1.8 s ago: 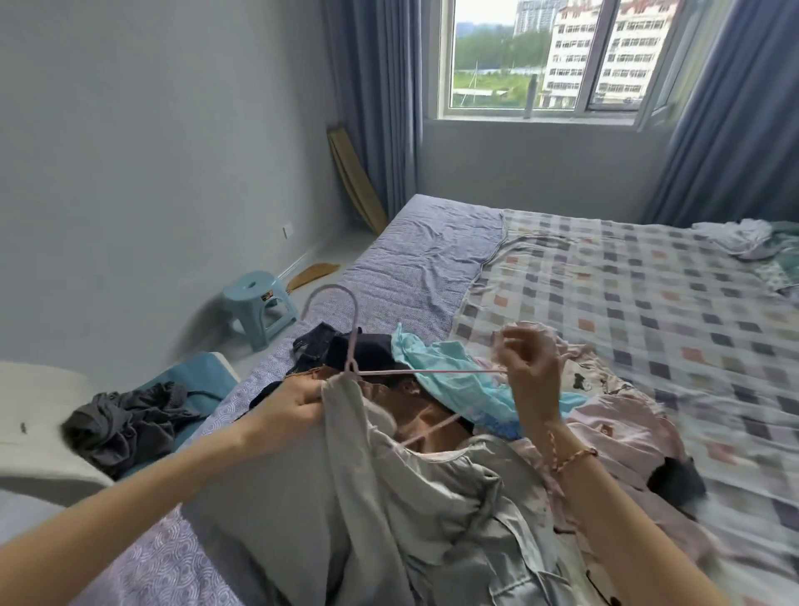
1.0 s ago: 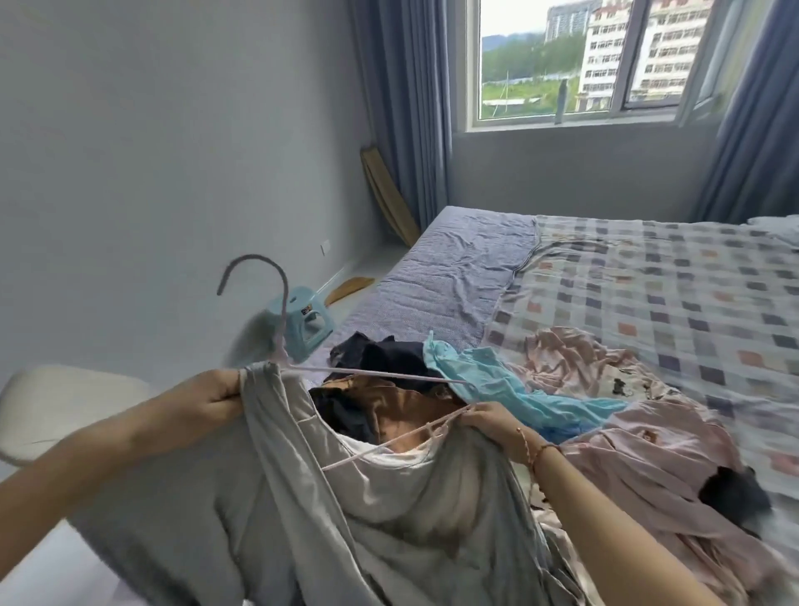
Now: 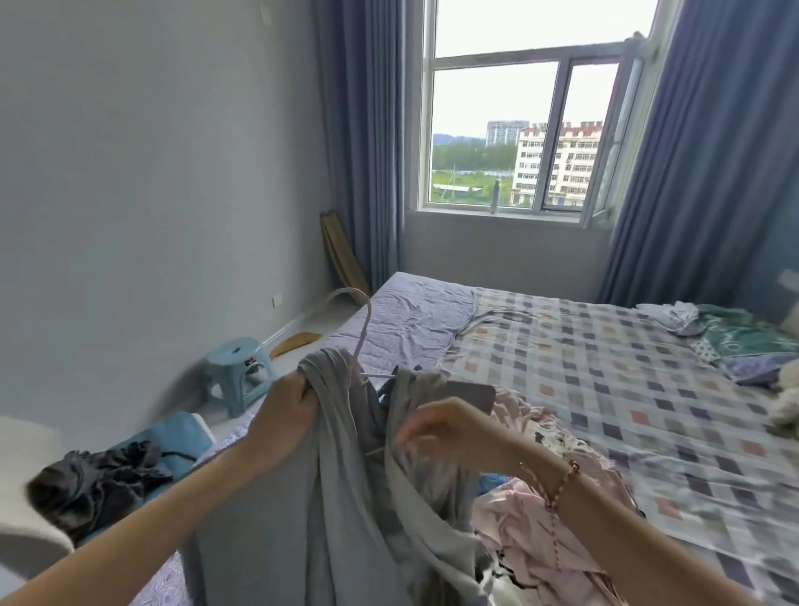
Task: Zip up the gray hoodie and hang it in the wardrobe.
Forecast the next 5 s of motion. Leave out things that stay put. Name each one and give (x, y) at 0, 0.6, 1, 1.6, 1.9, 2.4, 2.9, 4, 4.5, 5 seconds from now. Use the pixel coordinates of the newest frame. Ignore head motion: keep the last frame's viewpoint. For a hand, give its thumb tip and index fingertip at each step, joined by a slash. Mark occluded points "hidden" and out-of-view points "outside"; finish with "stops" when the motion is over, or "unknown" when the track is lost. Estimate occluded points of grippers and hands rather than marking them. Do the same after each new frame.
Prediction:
gray zip hoodie: (337, 506) (357, 460) (384, 464) (438, 472) (421, 472) (400, 440) (421, 484) (396, 556) outside outside
pink wire hanger: (356, 375) (350, 337) (400, 343) (452, 343) (442, 348) (435, 346) (452, 341) (415, 449) (408, 452) (408, 452)
left hand: (320, 375)/(331, 387) (312, 332)/(321, 349) (314, 305)/(325, 308) (356, 451)/(352, 437) (346, 374)/(346, 381) (366, 260)/(371, 239) (374, 373)/(345, 379) (345, 479)/(346, 477) outside outside
right hand: (412, 443)/(400, 443) (423, 359)/(447, 357) (385, 372)/(399, 362) (441, 328)/(439, 349) (431, 329)/(435, 354) (413, 331)/(432, 314) (435, 323)/(444, 338) (427, 466)/(437, 456) outside outside

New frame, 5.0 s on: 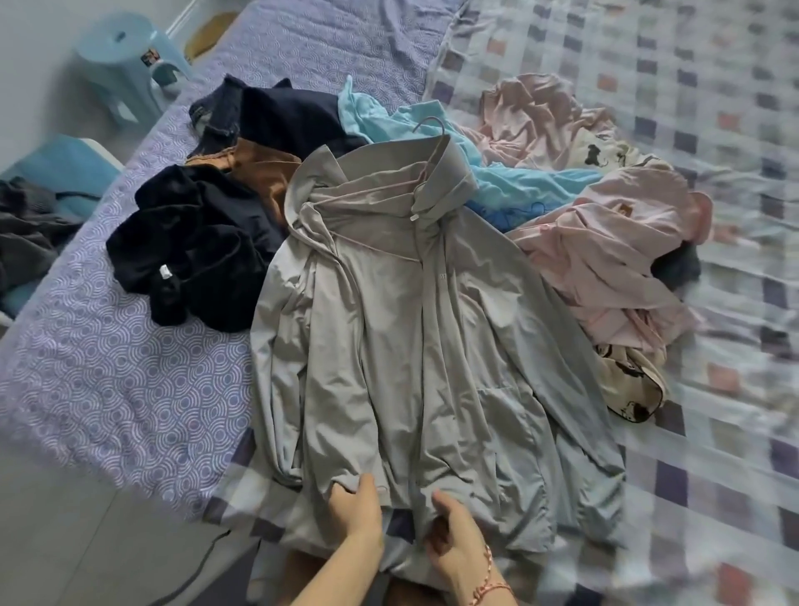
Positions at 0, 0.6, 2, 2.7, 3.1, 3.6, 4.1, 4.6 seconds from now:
gray zip hoodie: (424, 362) (426, 349) (419, 288) (456, 298) (456, 302) (450, 307) (451, 308) (443, 311)
left hand: (366, 481)/(366, 485) (416, 446)/(408, 449) (438, 256)/(432, 259) (453, 292)/(462, 283) (449, 281)/(460, 273) (449, 280)/(449, 271) (457, 296)/(446, 283) (442, 316)/(438, 304)
right hand: (427, 497)/(423, 503) (428, 411)/(406, 443) (446, 266)/(449, 261) (495, 281)/(463, 267) (457, 282)/(461, 265) (457, 287)/(457, 276) (456, 300)/(460, 292) (450, 322)/(450, 320)

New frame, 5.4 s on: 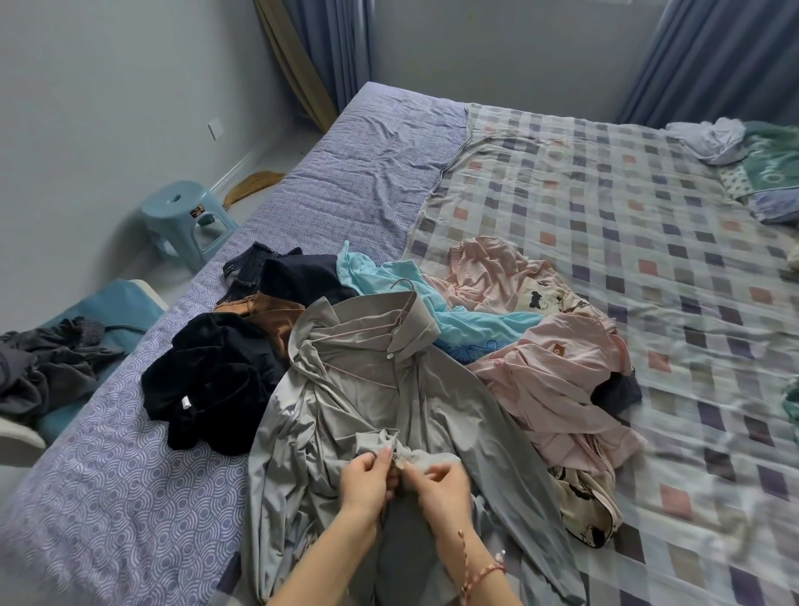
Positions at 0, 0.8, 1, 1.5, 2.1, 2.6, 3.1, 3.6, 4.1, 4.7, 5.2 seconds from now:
gray zip hoodie: (399, 450) (394, 457) (384, 463) (381, 468) (391, 463) (407, 480) (395, 467) (446, 403) (395, 393) (316, 355) (338, 453)
pink wire hanger: (385, 327) (385, 327) (385, 327) (385, 327) (385, 327) (385, 327) (380, 394) (395, 273) (354, 207) hidden hidden
left hand: (389, 446)/(396, 464) (377, 507)/(366, 542) unknown
right hand: (403, 460)/(417, 470) (412, 453)/(414, 462) (432, 409)/(429, 416) (397, 391)/(405, 395) (419, 365)/(419, 372) (402, 367)/(407, 354) (380, 383)/(391, 401) (384, 128)/(382, 168) outside/(354, 14) unknown

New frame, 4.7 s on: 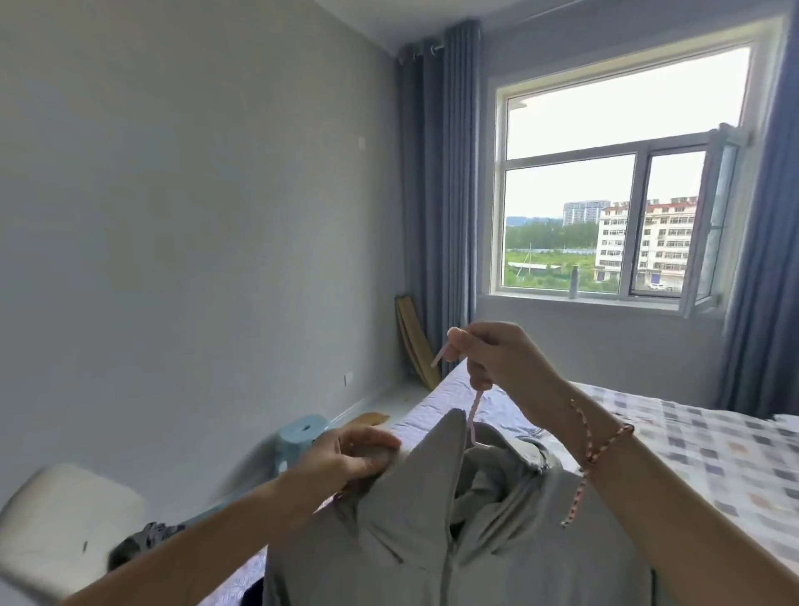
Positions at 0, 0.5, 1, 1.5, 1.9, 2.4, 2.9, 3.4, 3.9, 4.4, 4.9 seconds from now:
gray zip hoodie: (456, 537) (460, 587) (395, 584) (365, 569) (335, 543) (371, 588) outside hidden hidden hidden hidden
pink wire hanger: (471, 431) (460, 442) (356, 437) (299, 441) (295, 401) (316, 469) hidden hidden hidden hidden hidden
left hand: (397, 463)/(404, 449) (438, 498)/(405, 502) (390, 431)/(378, 463) (340, 430)/(331, 459) (329, 396)/(322, 425) (334, 447)/(328, 451) unknown
right hand: (448, 330)/(447, 359) (437, 336)/(434, 369) (380, 456)/(405, 442) (435, 439)/(433, 438) (334, 435)/(349, 442) (293, 471)/(306, 468) unknown

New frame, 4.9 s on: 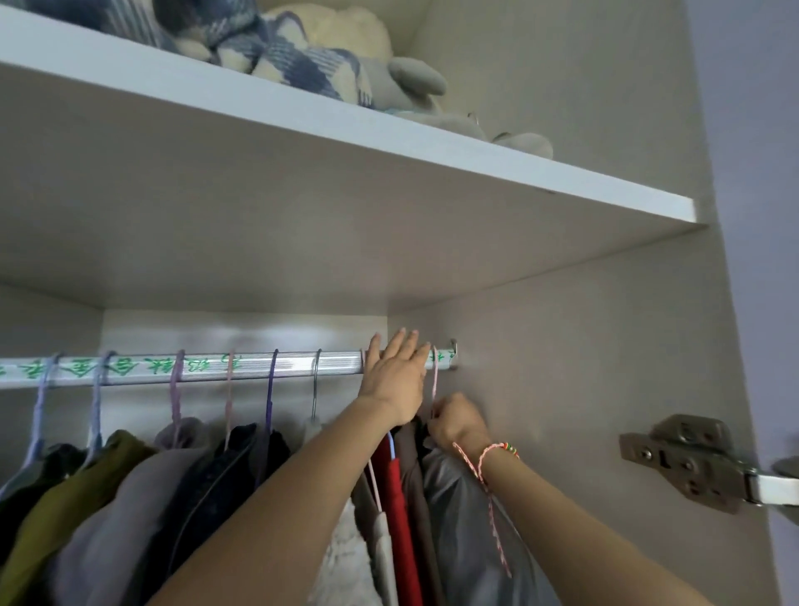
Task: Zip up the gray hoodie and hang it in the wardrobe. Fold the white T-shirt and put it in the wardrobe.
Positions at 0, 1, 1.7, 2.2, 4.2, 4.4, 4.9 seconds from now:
gray zip hoodie: (474, 531) outside hidden hidden hidden hidden hidden
pink wire hanger: (433, 402) (453, 436) hidden hidden hidden hidden hidden
left hand: (416, 362)/(426, 330) (571, 454)/(569, 438) unknown
right hand: (433, 423)/(431, 426) (556, 479)/(535, 480) unknown

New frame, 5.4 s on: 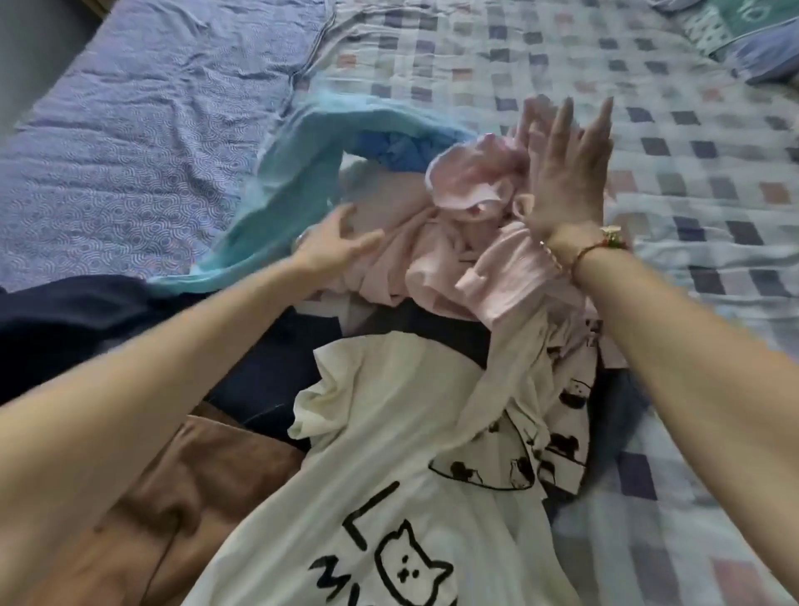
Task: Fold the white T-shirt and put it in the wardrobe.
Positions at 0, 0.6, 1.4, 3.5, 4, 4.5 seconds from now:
white cat-print T-shirt: (393, 506) (284, 552) (291, 455) hidden hidden outside
light blue shirt: (312, 169) (295, 203) stops
left hand: (385, 248)/(358, 227) (133, 402)/(123, 395) (172, 240)/(169, 251) unknown
right hand: (514, 204)/(551, 124) (431, 516)/(449, 510) (445, 301)/(469, 313) unknown

